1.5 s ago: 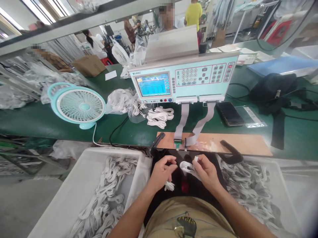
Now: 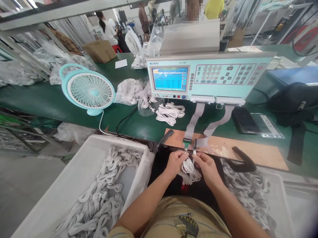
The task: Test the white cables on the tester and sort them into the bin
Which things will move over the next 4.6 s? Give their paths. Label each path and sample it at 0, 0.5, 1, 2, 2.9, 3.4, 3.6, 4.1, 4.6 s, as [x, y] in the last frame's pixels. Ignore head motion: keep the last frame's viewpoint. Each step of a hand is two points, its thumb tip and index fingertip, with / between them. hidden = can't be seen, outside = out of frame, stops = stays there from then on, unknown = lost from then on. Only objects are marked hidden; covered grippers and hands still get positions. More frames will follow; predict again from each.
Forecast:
coiled white cable: [185, 180] [185, 177] [183, 179] [206, 195] [199, 183] [192, 182] [188, 179] [194, 167] [195, 167]
left hand: [189, 154]/[187, 160] [188, 153]/[187, 160] [188, 153]/[187, 159] [204, 160]/[201, 167] [195, 185]/[198, 184] [191, 172]/[190, 173] [191, 169]/[189, 170] [191, 161]/[190, 156] [188, 156]/[191, 162]
right hand: [194, 155]/[194, 160] [194, 155]/[192, 158] [194, 155]/[192, 158] [252, 193]/[250, 189] [205, 181]/[199, 179] [201, 181]/[195, 185] [195, 183]/[188, 181] [196, 157]/[194, 160] [196, 154]/[194, 157]

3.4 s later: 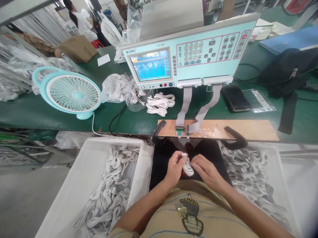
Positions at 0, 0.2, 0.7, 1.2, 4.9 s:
coiled white cable: [187, 166] [183, 164] [188, 152] [188, 152] [184, 150]
left hand: [186, 157]/[185, 158] [185, 154]/[184, 155] [184, 147]/[183, 142] [181, 142]/[185, 148] [102, 169]/[102, 164]
right hand: [195, 163]/[190, 168] [189, 167]/[183, 165] [188, 143]/[187, 146] [188, 140]/[187, 143] [184, 141]/[182, 141]

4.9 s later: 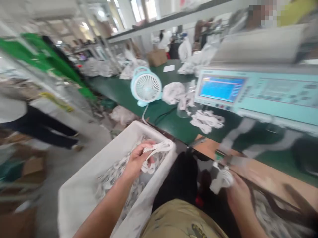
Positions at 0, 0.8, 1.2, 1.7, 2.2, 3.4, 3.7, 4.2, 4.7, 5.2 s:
coiled white cable: [222, 180] [225, 182] [264, 233] hidden hidden hidden hidden hidden hidden hidden
coiled white cable: [158, 148] [209, 180] [236, 197] [243, 206] [239, 204] [211, 216] [214, 220] [229, 186] stops
coiled white cable: [149, 165] [210, 188] [218, 205] [222, 215] [204, 183] hidden hidden [211, 190] hidden hidden
left hand: [153, 152]/[153, 148] [224, 171]/[218, 174] [235, 194]/[230, 193] [234, 203]/[233, 196] [228, 201]/[241, 197] [222, 200]/[219, 200] [223, 208]/[220, 208] [228, 176]/[222, 177] [225, 175]/[222, 181] [221, 168]/[219, 174]
right hand: [227, 170]/[223, 170] [236, 174]/[232, 179] [273, 218]/[263, 220] outside/[260, 224] [238, 206]/[235, 196] [220, 213]/[217, 218] [221, 215]/[218, 222] [234, 175]/[227, 178] [232, 174]/[228, 177] [233, 172]/[229, 177]

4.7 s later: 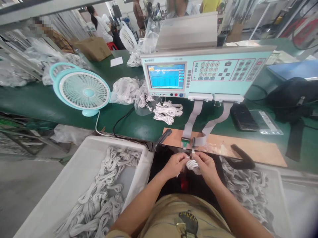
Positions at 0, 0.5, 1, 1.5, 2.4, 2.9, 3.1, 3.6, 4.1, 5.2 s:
coiled white cable: hidden hidden hidden hidden [204, 189] [205, 184] [199, 183] [187, 194] [189, 197] [193, 165]
left hand: [189, 159]/[189, 164] [186, 153]/[185, 159] [186, 151]/[187, 158] [188, 149]/[187, 156] [197, 160]/[198, 168] [200, 172]/[200, 170] [193, 183]/[192, 175] [190, 189]/[190, 186] [192, 192]/[190, 188] [188, 157]/[188, 159]
right hand: [194, 155]/[192, 159] [193, 153]/[193, 158] [193, 154]/[190, 154] [193, 154]/[190, 154] [267, 207]/[281, 220] [214, 186]/[209, 180] [208, 185]/[205, 181] [195, 194]/[191, 192] [195, 195]/[194, 196] [194, 155]/[190, 155]

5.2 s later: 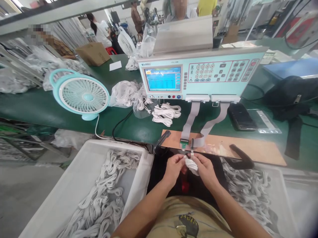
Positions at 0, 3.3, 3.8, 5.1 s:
coiled white cable: [192, 166] [187, 161] [189, 164] hidden
coiled white cable: hidden [98, 169] [173, 171] [191, 188]
coiled white cable: hidden [85, 172] [178, 179] hidden
left hand: [187, 158]/[187, 160] [90, 164]/[93, 166] [178, 157]/[176, 158] [189, 161]/[194, 176]
right hand: [192, 156]/[189, 156] [187, 156]/[188, 157] [190, 157]/[188, 157] [197, 196]/[192, 191]

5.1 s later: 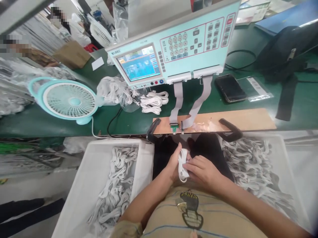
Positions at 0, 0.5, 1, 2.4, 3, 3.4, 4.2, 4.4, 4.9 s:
coiled white cable: [183, 165] [184, 170] [180, 149] [181, 148] [180, 149] [180, 149] hidden hidden hidden
coiled white cable: hidden hidden hidden hidden hidden hidden [194, 160] [202, 163] [193, 163]
left hand: [180, 143]/[186, 155] [182, 146]/[191, 159] [181, 148]/[180, 147] [173, 139]/[176, 144] [174, 137]/[175, 144] [175, 133]/[176, 142] [189, 160]/[188, 153] [199, 172]/[201, 164] [190, 168]/[190, 162]
right hand: [187, 171]/[183, 168] [185, 161]/[183, 165] [181, 138]/[182, 142] [179, 135]/[180, 139] [179, 136]/[181, 140] [178, 137]/[181, 141] [230, 169]/[231, 166] [213, 166]/[204, 158] [198, 163]/[195, 154]

